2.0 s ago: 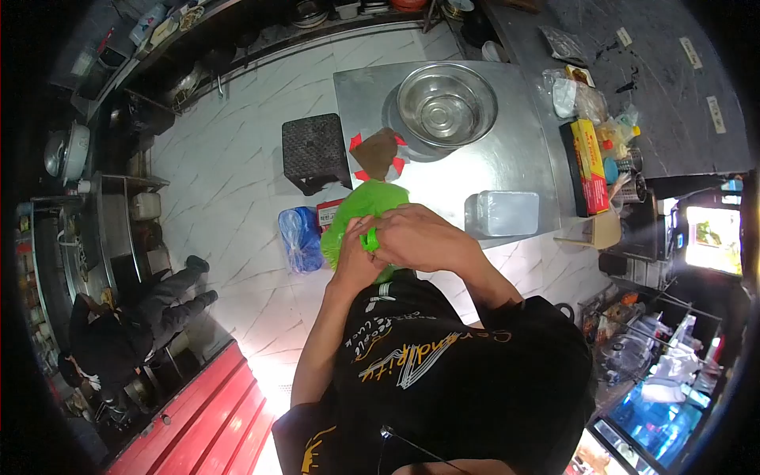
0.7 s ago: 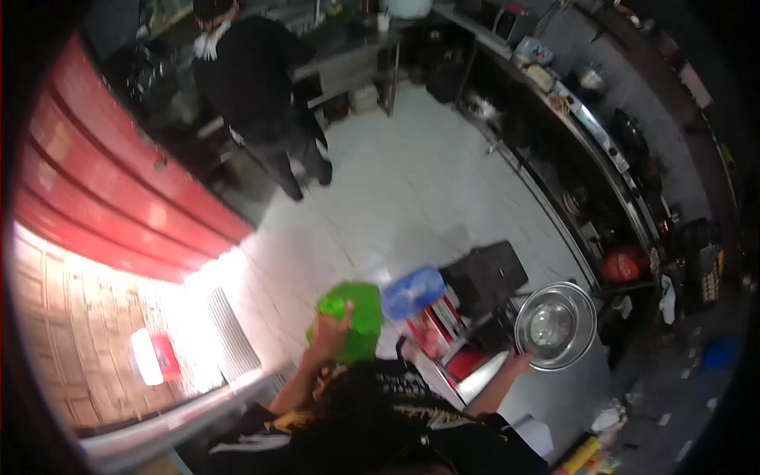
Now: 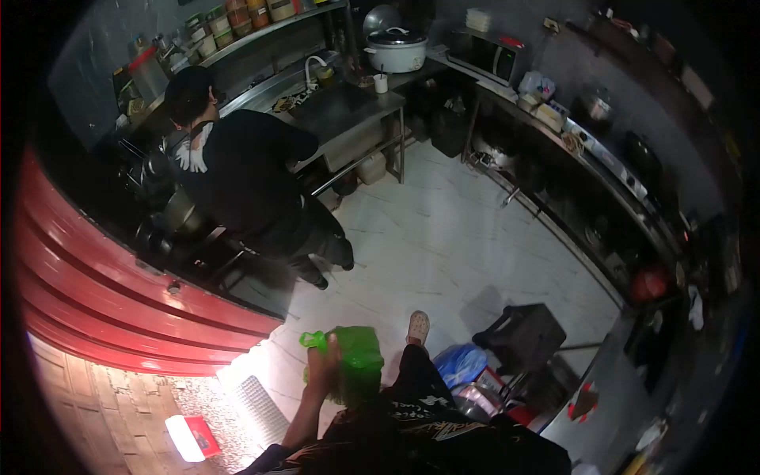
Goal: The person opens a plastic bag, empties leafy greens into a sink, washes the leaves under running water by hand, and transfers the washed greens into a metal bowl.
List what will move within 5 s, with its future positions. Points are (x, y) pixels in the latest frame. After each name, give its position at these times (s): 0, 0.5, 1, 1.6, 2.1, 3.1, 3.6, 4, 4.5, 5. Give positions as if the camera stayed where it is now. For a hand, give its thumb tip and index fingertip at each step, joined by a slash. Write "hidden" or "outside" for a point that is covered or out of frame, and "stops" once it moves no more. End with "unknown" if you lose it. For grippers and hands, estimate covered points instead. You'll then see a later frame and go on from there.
green plastic bag: (350, 361) (413, 179) (374, 97) (330, 88) (338, 87) (344, 64) (344, 69) (348, 71) (356, 67) (356, 63)
large metal bowl: (548, 298) (504, 237) (453, 125) (319, 92) (272, 117) (273, 123) stops
left hand: (333, 338)/(336, 353) (397, 166)/(398, 178) (382, 93)/(380, 95) (342, 84)/(340, 84) (342, 84)/(345, 86) (330, 61)/(333, 64) (333, 69)/(338, 72) (334, 66)/(339, 69) (357, 66)/(350, 68) (352, 67)/(343, 66)
right hand: (457, 400)/(464, 397) (504, 261)/(500, 264) (462, 148)/(458, 147) (339, 94)/(336, 97) (289, 113)/(288, 119) (376, 71)/(378, 74) (376, 74)/(378, 71) (352, 74)/(346, 75) (350, 60)/(347, 61) (359, 49)/(359, 53)

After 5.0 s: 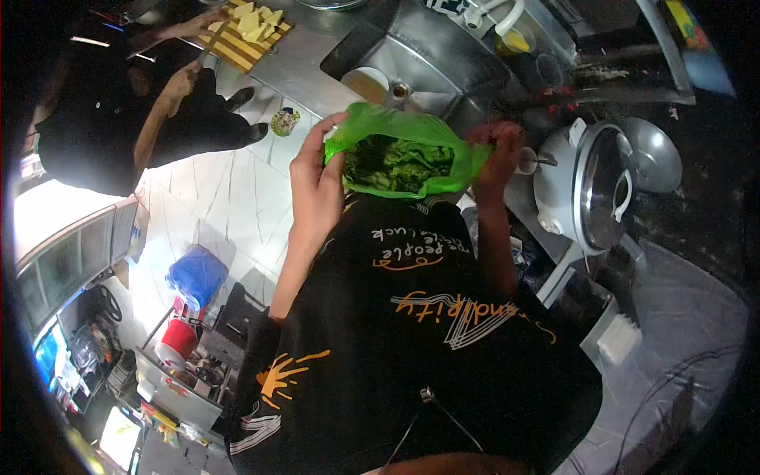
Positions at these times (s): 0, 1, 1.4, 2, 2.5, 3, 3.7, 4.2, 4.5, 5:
green plastic bag: (404, 145) (402, 130) (402, 121) (383, 137) (423, 99) (469, 53) (475, 52) (473, 56) (481, 45) (478, 41)
left hand: (339, 155)/(344, 120) (407, 192)/(417, 136) (360, 152)/(355, 120) (346, 93)/(341, 91) (413, 34)/(409, 40) (433, 20)/(430, 22) (437, 16)/(436, 19) (440, 15)/(437, 19) (447, 24)/(444, 27) (461, 4)/(459, 7)
right hand: (509, 132)/(495, 132) (388, 175)/(396, 153) (449, 63)/(444, 67) (427, 114)/(421, 121) (462, 96)/(456, 97) (521, 68)/(512, 66) (527, 59)/(517, 60) (525, 61)/(516, 60) (538, 58)/(528, 54) (516, 58)/(523, 54)

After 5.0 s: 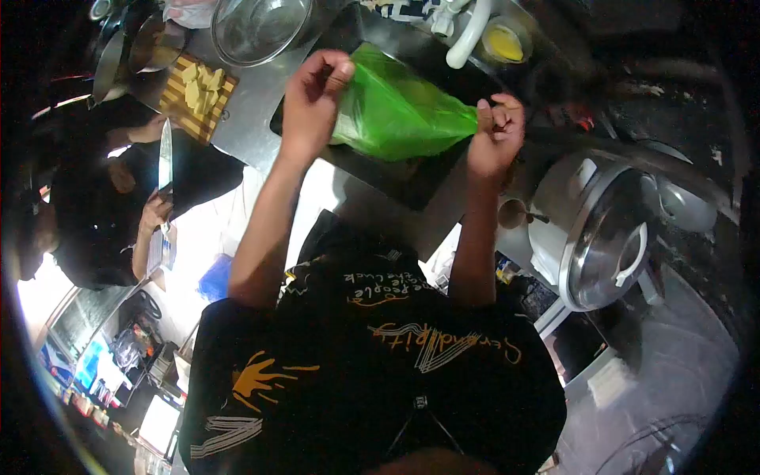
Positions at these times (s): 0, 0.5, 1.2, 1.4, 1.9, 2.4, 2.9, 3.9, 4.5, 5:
green plastic bag: (399, 110) (418, 97) (407, 166) (402, 233) (350, 180) (331, 184) (341, 209) (366, 43) outside outside
pile of leafy greens: hidden (371, 101) (386, 85) stops
left hand: (352, 68)/(354, 71) (361, 48)/(360, 52) (401, 199)/(408, 159) (399, 228)/(406, 197) (359, 207)/(358, 183) (317, 189)/(314, 185) (330, 217)/(324, 211) (330, 131)/(311, 118) (312, 135)/(309, 127) (312, 132)/(309, 128)
right hand: (475, 108)/(487, 101) (510, 116)/(516, 116) (367, 209)/(389, 188) (393, 278)/(426, 267) (374, 196)/(372, 173) (449, 50)/(436, 47) (439, 26)/(449, 30) (368, 39)/(383, 20) (375, 98)/(370, 97) (381, 102)/(386, 95)

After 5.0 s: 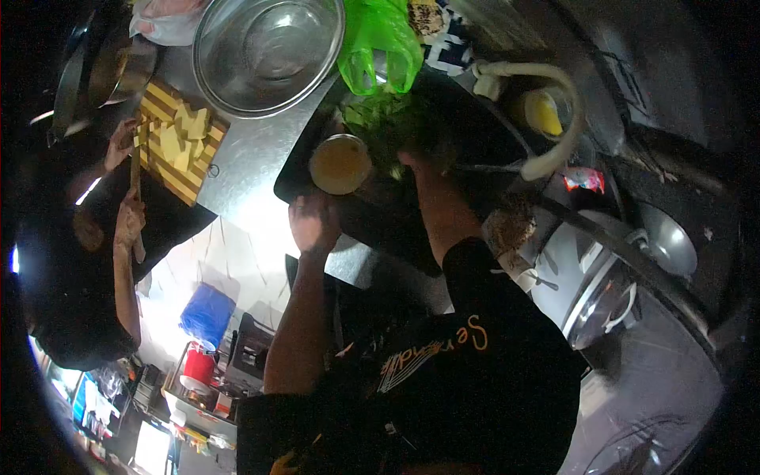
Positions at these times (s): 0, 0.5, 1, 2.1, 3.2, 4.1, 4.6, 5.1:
head of lettuce: hidden (429, 162) (470, 153) (492, 174) (514, 181) (489, 167) (465, 163) (489, 195)
lettuce leaf: hidden hidden hidden hidden hidden (447, 161) (405, 167) (465, 160)
left hand: (331, 205)/(327, 200) (330, 211)/(328, 207) (339, 220)/(340, 214) (479, 165)/(468, 163) (469, 171)/(463, 162) (455, 181)/(443, 168) (426, 193)/(419, 165) (470, 176)/(471, 161)
right hand: (391, 149)/(396, 139) (407, 163)/(412, 152) (466, 189)/(459, 172) (487, 193)/(500, 172) (490, 191)/(498, 178) (475, 184)/(465, 166) (461, 179)/(462, 157) (488, 201)/(495, 186)

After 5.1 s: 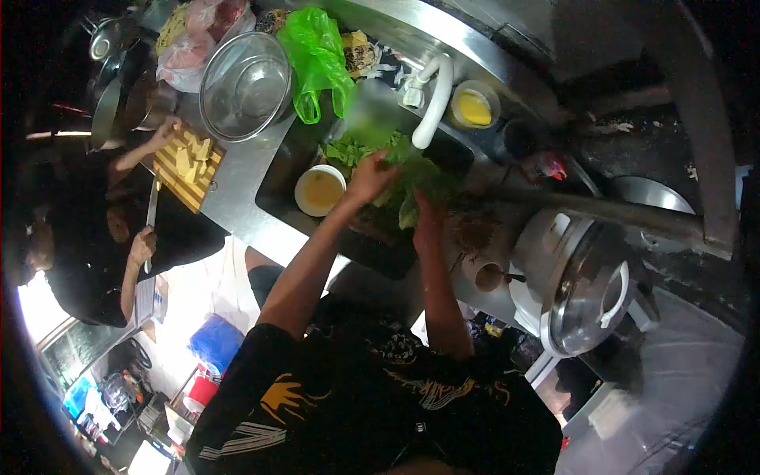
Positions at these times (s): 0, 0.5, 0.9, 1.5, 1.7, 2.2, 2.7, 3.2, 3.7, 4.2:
head of lettuce: (424, 188) (402, 186) (393, 171) (380, 165) (387, 168) (395, 171) (412, 167) (445, 166) (473, 191) (428, 185)
lettuce leaf: (398, 160) (388, 167) (237, 83) (222, 90) stops
lettuce leaf: hidden hidden hidden hidden hidden hidden hidden (391, 156) (402, 201) (386, 186)
left hand: (400, 171)/(401, 159) (384, 159)/(375, 152) (231, 89)/(229, 87) (352, 178)/(340, 166) (372, 180)/(369, 183) (378, 176)/(373, 177) (377, 163)/(373, 165) (403, 170)/(399, 164) (407, 172)/(411, 171) (381, 174)/(381, 173)
right hand: (419, 191)/(432, 181) (403, 199)/(416, 189) (400, 189)/(414, 181) (392, 199)/(402, 180) (392, 181)/(396, 167) (397, 181)/(392, 170) (406, 179)/(411, 166) (421, 179)/(437, 173) (454, 194)/(466, 198) (419, 200)/(429, 191)

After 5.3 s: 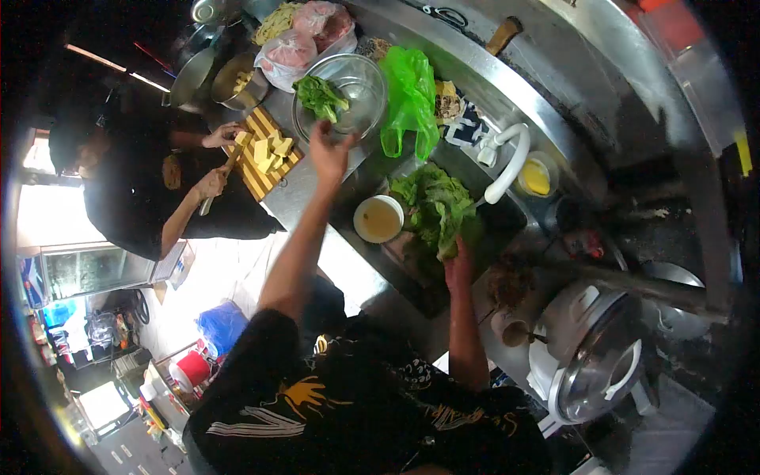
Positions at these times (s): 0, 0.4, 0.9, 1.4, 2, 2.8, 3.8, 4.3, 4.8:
head of lettuce: (452, 217) (457, 216) (467, 220) (466, 216) (464, 218) (477, 213) (455, 218) (450, 205) (451, 214)
lettuce leaf: hidden hidden hidden hidden hidden (453, 206) (324, 94) stops
left hand: (349, 131)/(329, 121) (443, 216)/(436, 225) (454, 219)/(442, 215) (452, 225)/(454, 220) (459, 231)/(461, 223) (462, 211)/(462, 209) (334, 118)/(314, 105) (448, 212)/(441, 210) (441, 221)/(440, 216)
right hand: (448, 246)/(455, 237) (450, 232)/(452, 226) (466, 229)/(469, 222) (465, 221)/(475, 214) (460, 225)/(475, 214) (471, 220)/(498, 205) (460, 225)/(467, 215) (446, 233)/(461, 206) (461, 225)/(459, 218)

